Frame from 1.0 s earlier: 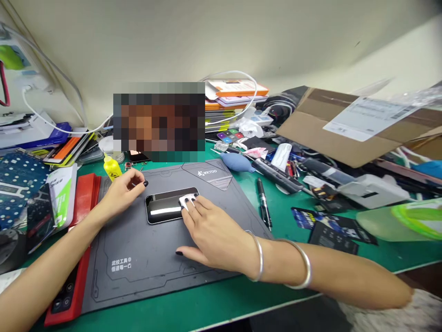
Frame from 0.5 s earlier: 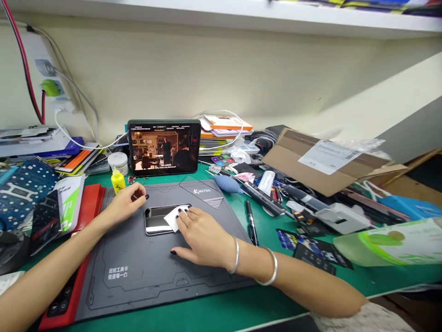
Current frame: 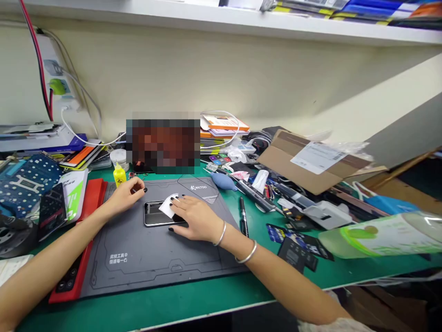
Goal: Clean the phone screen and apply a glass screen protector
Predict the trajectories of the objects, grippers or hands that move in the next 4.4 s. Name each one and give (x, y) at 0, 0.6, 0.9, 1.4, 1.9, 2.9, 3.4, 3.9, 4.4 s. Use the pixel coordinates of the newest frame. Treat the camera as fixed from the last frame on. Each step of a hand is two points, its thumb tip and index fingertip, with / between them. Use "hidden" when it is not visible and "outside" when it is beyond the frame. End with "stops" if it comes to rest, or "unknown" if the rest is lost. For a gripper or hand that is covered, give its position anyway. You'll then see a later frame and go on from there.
white cleaning wipe: (168, 207) (178, 210) (179, 209) (181, 213) (183, 210) (183, 211) (185, 212) (183, 208) (184, 206)
left hand: (145, 191)/(142, 191) (144, 196)/(142, 195) (144, 195)/(140, 194) (147, 197)/(144, 197) stops
right hand: (171, 227)/(170, 211) (183, 213)/(180, 216) (183, 211)/(180, 215) (183, 216)/(180, 216) (187, 214)/(184, 215) (186, 215)/(183, 215) (185, 215)/(182, 215) (183, 211)/(180, 213) (184, 210)/(183, 214)

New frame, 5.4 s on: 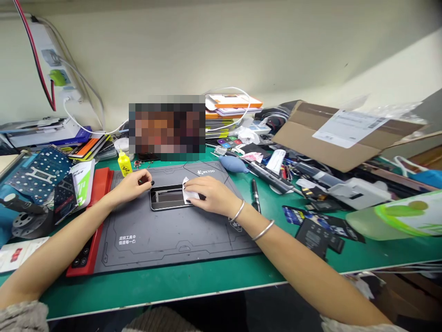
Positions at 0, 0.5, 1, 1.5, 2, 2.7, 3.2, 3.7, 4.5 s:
white cleaning wipe: (189, 192) (191, 195) (186, 201) (190, 193) (193, 198) (195, 193) stops

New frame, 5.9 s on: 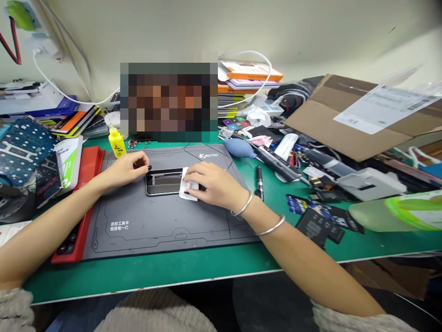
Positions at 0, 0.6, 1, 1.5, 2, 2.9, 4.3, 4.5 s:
right hand: (187, 187)/(184, 184) (188, 180)/(182, 178) (199, 174)/(186, 178) (196, 176)/(184, 181) (192, 179)/(186, 183) (192, 184)/(181, 188) stops

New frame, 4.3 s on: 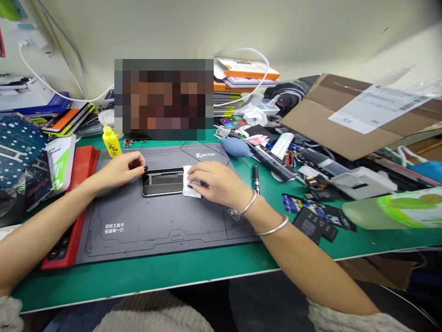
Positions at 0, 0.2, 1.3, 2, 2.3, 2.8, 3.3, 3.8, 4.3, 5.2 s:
left hand: (145, 169)/(141, 170) (144, 169)/(141, 170) (147, 170)/(141, 169) (150, 177)/(145, 170) (149, 181)/(145, 171) (149, 196)/(148, 170) stops
right hand: (190, 183)/(189, 187) (188, 185)/(189, 188) (188, 182)/(183, 180) (190, 181)/(184, 180) (190, 181)/(182, 177) (191, 180)/(186, 179) (192, 181)/(182, 184) stops

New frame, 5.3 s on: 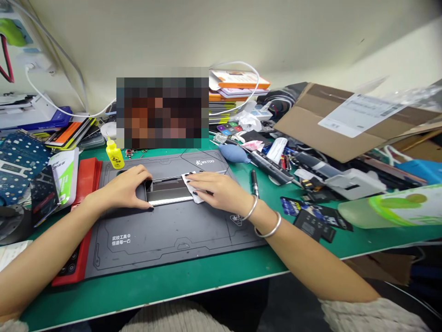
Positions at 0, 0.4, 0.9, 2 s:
white cleaning wipe: (193, 188) (192, 189) (189, 190) (184, 186)

